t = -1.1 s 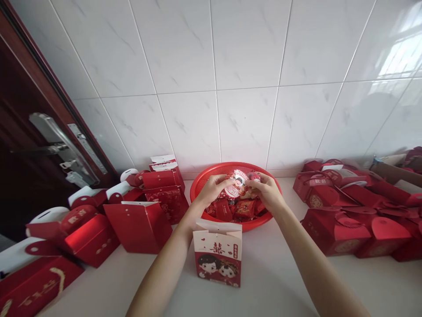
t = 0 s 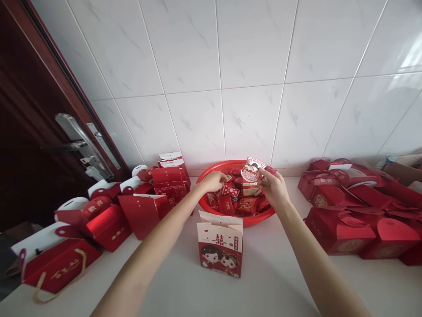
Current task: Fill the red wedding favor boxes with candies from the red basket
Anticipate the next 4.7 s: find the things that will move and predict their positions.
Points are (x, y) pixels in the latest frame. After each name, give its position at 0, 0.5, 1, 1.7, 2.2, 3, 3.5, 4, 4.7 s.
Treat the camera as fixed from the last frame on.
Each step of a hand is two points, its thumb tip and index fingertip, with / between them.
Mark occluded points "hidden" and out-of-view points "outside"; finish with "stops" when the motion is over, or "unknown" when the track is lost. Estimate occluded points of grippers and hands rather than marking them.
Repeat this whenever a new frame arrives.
left hand: (225, 186)/(228, 182) (231, 181)/(226, 181) (225, 169)/(223, 170) unknown

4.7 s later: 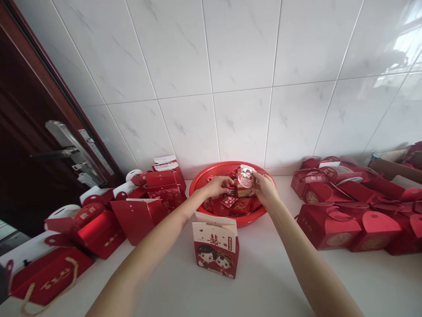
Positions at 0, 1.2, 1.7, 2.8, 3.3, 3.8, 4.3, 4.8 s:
round cartoon-printed candy packet: (247, 177) (250, 175) (246, 176) (229, 178) (211, 176) (179, 248) (188, 259) (177, 279)
red candy packet with white dots: hidden hidden hidden (213, 182) (194, 179) (162, 225) (175, 240) (165, 249)
small bunch of red and gold candies: hidden hidden hidden (247, 177) (240, 185) (230, 192) (215, 211) (216, 217)
favor box with cartoon couple: (216, 249) (216, 249) (216, 249) (216, 249) (216, 249) (217, 252) (219, 254) (218, 257)
left hand: (229, 191)/(233, 186) (226, 195)/(230, 189) (225, 193)/(231, 193) (225, 180)/(225, 170) (210, 173)/(214, 167) (178, 244)/(190, 243) (192, 260)/(199, 260) (178, 283)/(193, 279)
right hand: (248, 170)/(253, 173) (251, 168)/(250, 170) (249, 168)/(251, 172) (234, 170)/(236, 177) (236, 165)/(231, 176) (223, 196)/(216, 197) (211, 220)/(206, 220) (216, 223)/(210, 221)

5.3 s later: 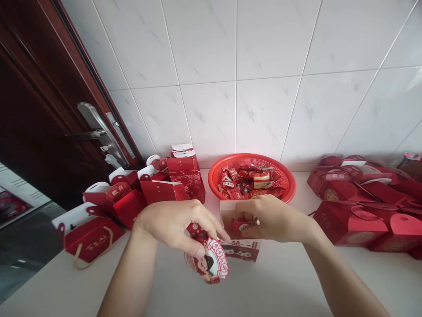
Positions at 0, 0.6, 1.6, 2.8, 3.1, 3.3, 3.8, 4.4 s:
round cartoon-printed candy packet: (209, 261) (219, 235) (234, 181) (215, 169) (223, 174) (226, 182) (227, 196) (225, 200)
red candy packet with white dots: (196, 231) (203, 215) (209, 179) (196, 168) hidden hidden hidden hidden
red candy bar with white label: hidden hidden (250, 185) (245, 178) (240, 179) (238, 181) stops
left hand: (210, 267)/(219, 262) (219, 235)/(230, 230) (229, 177)/(227, 173) (211, 161)/(210, 161) (219, 167)/(219, 158) (223, 173)/(231, 170) (228, 176)/(229, 186) (228, 177)/(227, 190)
right hand: (245, 230)/(239, 227) (240, 218)/(230, 222) (236, 199)/(231, 179) (255, 174)/(257, 173) (250, 177)/(251, 176) (247, 178)/(249, 177) (246, 178)/(249, 177) (247, 180)/(245, 179)

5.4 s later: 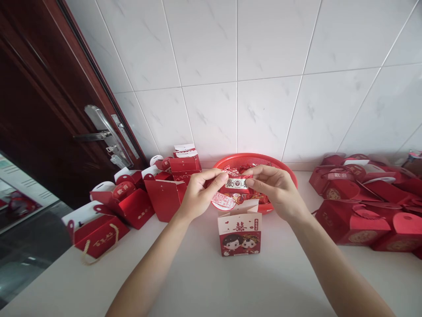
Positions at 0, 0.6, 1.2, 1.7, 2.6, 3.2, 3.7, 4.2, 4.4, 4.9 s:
round cartoon-printed candy packet: (225, 199) (227, 200) (227, 200) (227, 199) (228, 192) (229, 186) (228, 189) (228, 196) (228, 197) (223, 192)
red candy bar with white label: (237, 183) (239, 180) (238, 180) (238, 179) (240, 185) (238, 186) (241, 184) (234, 175) stops
left hand: (229, 173)/(230, 186) (231, 176)/(227, 191) (231, 175)/(224, 191) (228, 175)/(219, 190) (232, 182)/(236, 188) (234, 185)/(245, 181) (233, 182)/(238, 188) (225, 171)/(226, 192) (231, 176)/(225, 193) (222, 172)/(227, 182)
right hand: (245, 179)/(243, 177) (248, 177)/(248, 174) (249, 178)/(247, 175) (249, 178)/(250, 178) (244, 182)/(242, 179) (240, 185)/(237, 180) (242, 185)/(238, 177) (253, 182)/(245, 191) (251, 182)/(241, 191) (249, 182)/(238, 183)

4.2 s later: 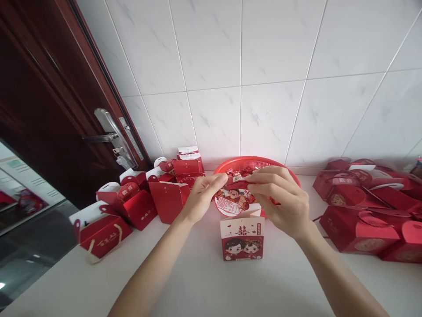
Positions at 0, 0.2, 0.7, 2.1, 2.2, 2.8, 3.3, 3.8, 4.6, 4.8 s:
round cartoon-printed candy packet: (231, 200) (231, 201) (226, 195) (214, 211) (214, 210) (217, 187) (233, 187) (243, 180) (237, 178) (225, 171)
red candy packet with white dots: hidden hidden hidden hidden hidden hidden (214, 182) (214, 183) (212, 181) (200, 174)
red candy bar with white label: (237, 179) (237, 178) (235, 179) (234, 203) (234, 203) hidden hidden hidden hidden hidden
left hand: (228, 175)/(229, 196) (234, 180)/(228, 196) (226, 175)/(230, 185) (227, 200)/(231, 207) (224, 197)/(231, 202) (215, 181)/(226, 179) (228, 183)/(229, 164) (230, 180)/(228, 164) (227, 177)/(224, 165) (217, 172)/(213, 159)
right hand: (256, 186)/(248, 195) (254, 186)/(244, 195) (252, 186)/(241, 187) (247, 203)/(247, 214) (248, 201)/(249, 212) (247, 203)/(239, 211) (239, 189)/(242, 189) (249, 183)/(256, 185) (248, 187)/(251, 187) (254, 202)/(246, 208)

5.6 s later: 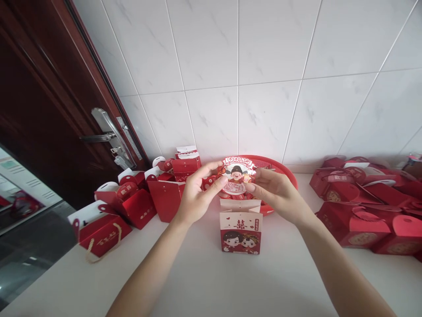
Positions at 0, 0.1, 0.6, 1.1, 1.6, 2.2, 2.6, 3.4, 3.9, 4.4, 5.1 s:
round cartoon-printed candy packet: (237, 175) (242, 176) (245, 175) (259, 165) (256, 166) (230, 178) (228, 179) (288, 194) (272, 213) (273, 218) (266, 219)
red candy packet with white dots: (211, 180) (215, 182) (217, 184) (222, 177) (223, 178) (212, 179) (208, 180) (229, 175) (239, 187) (242, 189) (239, 182)
left hand: (228, 177)/(225, 163) (231, 179)/(228, 164) (231, 182)/(231, 164) (227, 177)/(223, 159) (229, 178)/(223, 161) (227, 176)/(226, 167) (225, 173)/(224, 164) (235, 182)/(230, 162) (237, 182)/(245, 179) (238, 184)/(243, 189) (232, 178)/(237, 185)
right hand: (244, 187)/(245, 189) (244, 186)/(247, 189) (249, 180)/(258, 186) (262, 170)/(270, 177) (263, 172)/(265, 173) (247, 184)/(235, 183) (238, 193)/(235, 179) (277, 171)/(277, 173) (247, 184)/(242, 187) (247, 184)/(250, 194) (243, 186)/(244, 187)

